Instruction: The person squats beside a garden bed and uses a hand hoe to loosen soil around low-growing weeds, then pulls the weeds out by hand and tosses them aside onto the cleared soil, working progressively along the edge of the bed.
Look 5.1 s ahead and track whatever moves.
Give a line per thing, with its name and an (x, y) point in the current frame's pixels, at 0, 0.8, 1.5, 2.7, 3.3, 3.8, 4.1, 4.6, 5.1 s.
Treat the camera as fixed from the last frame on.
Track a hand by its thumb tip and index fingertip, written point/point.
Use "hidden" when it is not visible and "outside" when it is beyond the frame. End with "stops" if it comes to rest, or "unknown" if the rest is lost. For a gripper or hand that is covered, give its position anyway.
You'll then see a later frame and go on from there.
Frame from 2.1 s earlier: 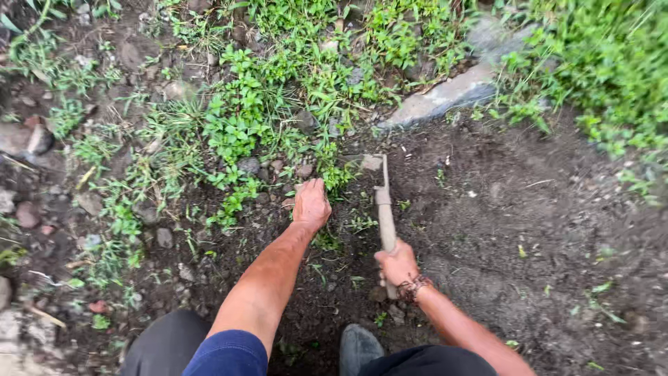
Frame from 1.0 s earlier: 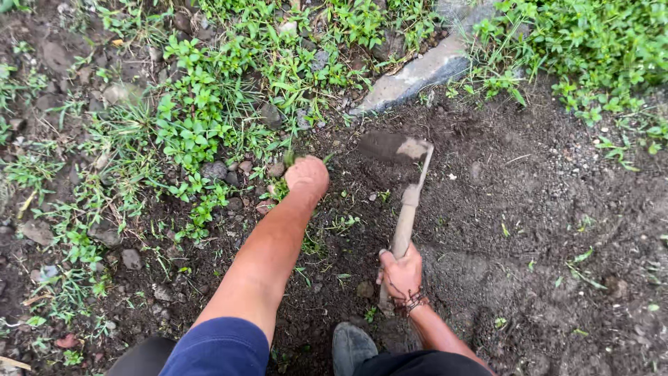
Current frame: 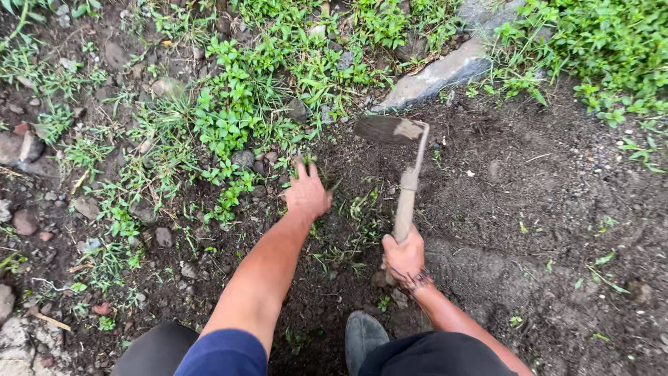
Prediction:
hand hoe with wooden handle: (409, 182) (422, 173) (370, 225) (471, 214) (416, 259) (407, 255) (398, 235) (454, 246) (430, 249)
bunch of leafy green weeds: (344, 238) (344, 238) (344, 238) (344, 238) (344, 238) (344, 238) (344, 238) (344, 238) (348, 272)
left hand: (328, 196)/(309, 164) (325, 202)/(315, 202) (325, 226)/(317, 224) (351, 238)/(338, 218) (341, 257)/(338, 240) (339, 265)/(335, 243) (345, 270)/(336, 228) (360, 296)/(345, 242) (332, 286)/(334, 257)
right hand: (383, 244)/(389, 238) (392, 238)/(397, 235) (382, 278)/(383, 267) (424, 264)/(429, 265) (402, 310)/(407, 309) (400, 306)/(403, 299) (388, 293)/(395, 288) (417, 304)/(423, 303) (401, 308)/(407, 298)

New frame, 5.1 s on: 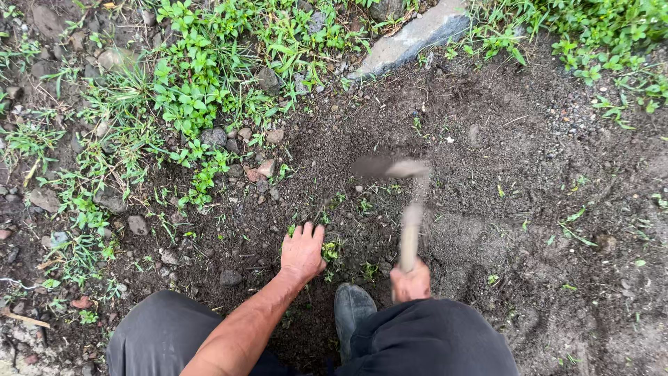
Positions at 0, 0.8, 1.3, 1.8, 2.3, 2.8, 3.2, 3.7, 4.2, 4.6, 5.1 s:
hand hoe with wooden handle: (412, 216) (409, 219) (455, 172) stops
bunch of leafy green weeds: (328, 251) (312, 251) (313, 210) (346, 204) (327, 214) (311, 208) (365, 174) (367, 191) hidden hidden hidden
small clump of grass scraps and twigs: hidden hidden hidden hidden hidden hidden (318, 200) (318, 200) (318, 200) (318, 200) (313, 184)
left hand: (318, 259)/(318, 230) (310, 257)/(299, 232) (328, 289)/(325, 220) (326, 202)/(315, 182) (317, 206)/(293, 197) (287, 193)/(298, 203) (273, 201)/(286, 208) (298, 223)/(286, 222) (298, 221)/(285, 217) (294, 240)/(278, 221) (300, 243)/(284, 228)
right hand: (386, 274)/(392, 264) (406, 267)/(407, 258) (372, 279)/(354, 240) (382, 200)/(378, 181) (349, 217)/(344, 190) (318, 234)/(310, 191) (374, 183)/(377, 150) (374, 217)/(373, 195) outside (353, 213)/(356, 189) (305, 216)/(311, 199)

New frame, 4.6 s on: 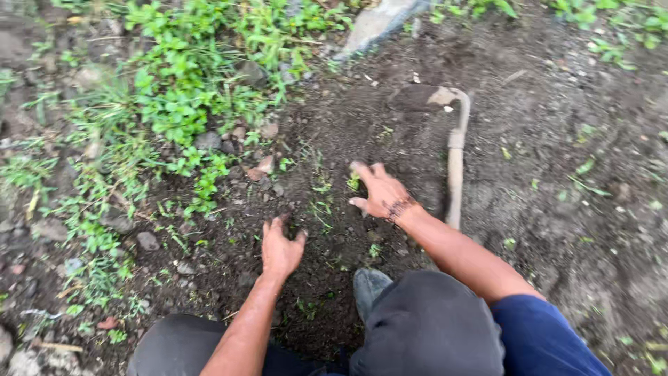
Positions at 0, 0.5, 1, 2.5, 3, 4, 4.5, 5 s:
small clump of grass scraps and twigs: (322, 193) (314, 174) (343, 150) (337, 180) (363, 173) (356, 155) (382, 224) (407, 210)
left hand: (303, 233)/(284, 217) (309, 235)/(291, 222) (306, 232)/(289, 224) (309, 231)/(295, 223) (306, 235)/(290, 227) (308, 230)/(294, 225) (370, 259)/(377, 247) (329, 205)/(332, 198)
right hand: (358, 198)/(358, 173) (310, 207)/(313, 190) (331, 152)/(338, 139) (345, 189)/(346, 184) (329, 257)/(326, 249) (357, 179)/(364, 160) (398, 225)/(382, 211) (414, 220)/(411, 200)

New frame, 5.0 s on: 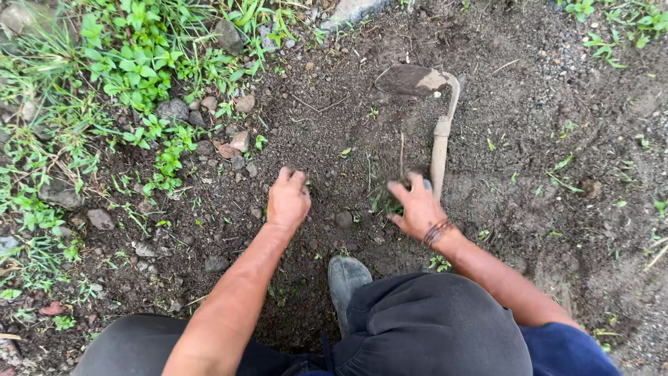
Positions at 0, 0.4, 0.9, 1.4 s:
small clump of grass scraps and twigs: (386, 196) (349, 170) (358, 188) (358, 140)
left hand: (306, 187)/(309, 180) (316, 209)/(320, 196) (339, 208)/(336, 191) (317, 209)/(313, 199)
right hand: (392, 207)/(391, 186) (359, 184)/(357, 168) (372, 191)/(373, 178) (371, 146)/(370, 112)

